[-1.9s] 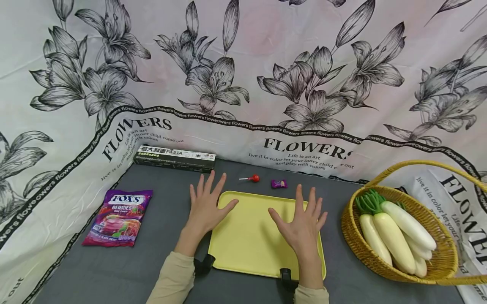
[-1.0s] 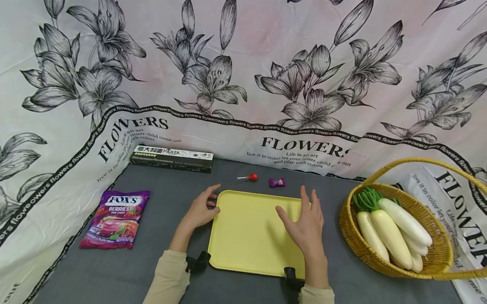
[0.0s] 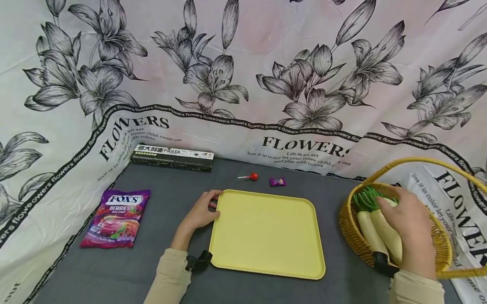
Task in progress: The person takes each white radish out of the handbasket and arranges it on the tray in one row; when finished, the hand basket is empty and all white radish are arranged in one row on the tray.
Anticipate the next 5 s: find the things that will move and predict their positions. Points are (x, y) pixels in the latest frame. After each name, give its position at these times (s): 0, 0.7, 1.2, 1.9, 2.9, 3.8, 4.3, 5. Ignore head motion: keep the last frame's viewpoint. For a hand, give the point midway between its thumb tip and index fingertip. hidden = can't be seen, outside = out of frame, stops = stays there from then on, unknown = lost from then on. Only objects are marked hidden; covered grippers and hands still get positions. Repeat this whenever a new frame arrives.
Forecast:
white radish with green leaves: (390, 203) (394, 220) (387, 221) (306, 223) (239, 228) (233, 230) stops
right hand: (383, 191) (399, 210) (397, 209) (313, 211) (247, 218) (241, 216) (264, 206) (352, 190)

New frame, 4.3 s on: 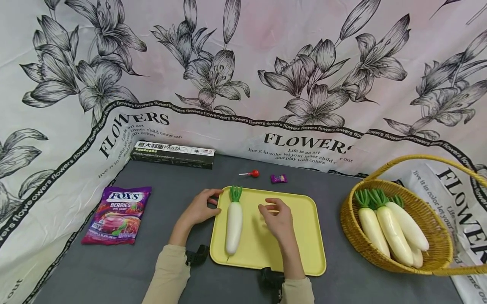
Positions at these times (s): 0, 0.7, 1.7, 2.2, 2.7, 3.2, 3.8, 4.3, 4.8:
white radish with green leaves: (409, 226) (409, 226) hidden hidden (408, 216) (355, 209) (315, 211) (283, 211) (266, 219)
right hand: (266, 203) (354, 187) unknown

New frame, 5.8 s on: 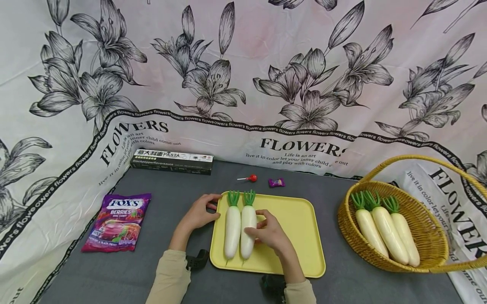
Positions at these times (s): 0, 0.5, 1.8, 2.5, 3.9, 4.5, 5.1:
cream radish with green leaves: (390, 234) (390, 234) (390, 234) (390, 234) (385, 228) (360, 217) (314, 217)
right hand: (253, 221) (250, 221) (312, 197) (385, 192) (391, 209) (369, 199) (321, 200)

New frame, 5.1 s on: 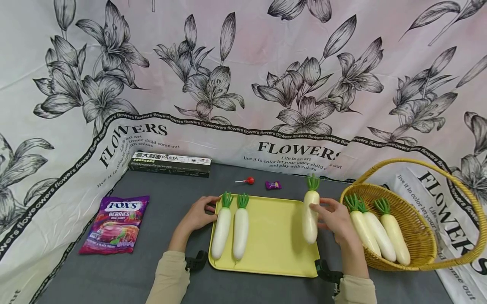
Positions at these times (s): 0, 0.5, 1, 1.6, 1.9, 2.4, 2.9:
cream radish with green leaves: (310, 216) (280, 222) (264, 231) (255, 233) stops
right hand: (316, 201) (287, 207) (271, 215) (262, 217) (261, 217) (264, 214) (287, 206)

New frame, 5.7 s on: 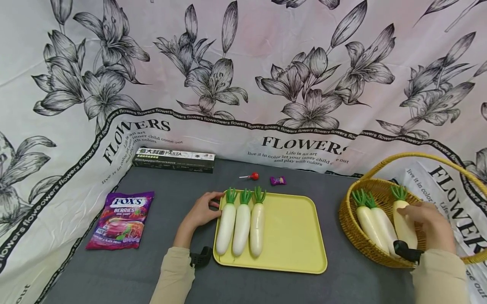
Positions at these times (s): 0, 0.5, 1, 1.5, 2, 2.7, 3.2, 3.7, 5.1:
cream radish with green leaves: hidden (384, 212) (356, 211) (322, 216) (293, 223) (274, 229) (272, 231) stops

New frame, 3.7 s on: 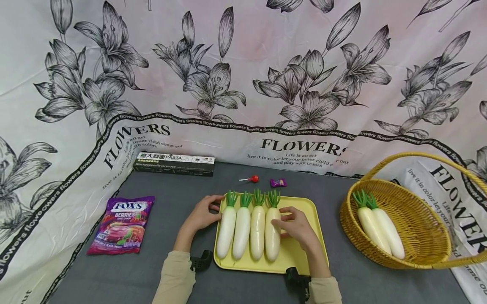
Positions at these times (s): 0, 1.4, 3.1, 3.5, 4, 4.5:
white radish with green leaves: (390, 232) (390, 232) hidden (374, 211) (332, 215) (305, 223)
right hand: (279, 215) (369, 184) unknown

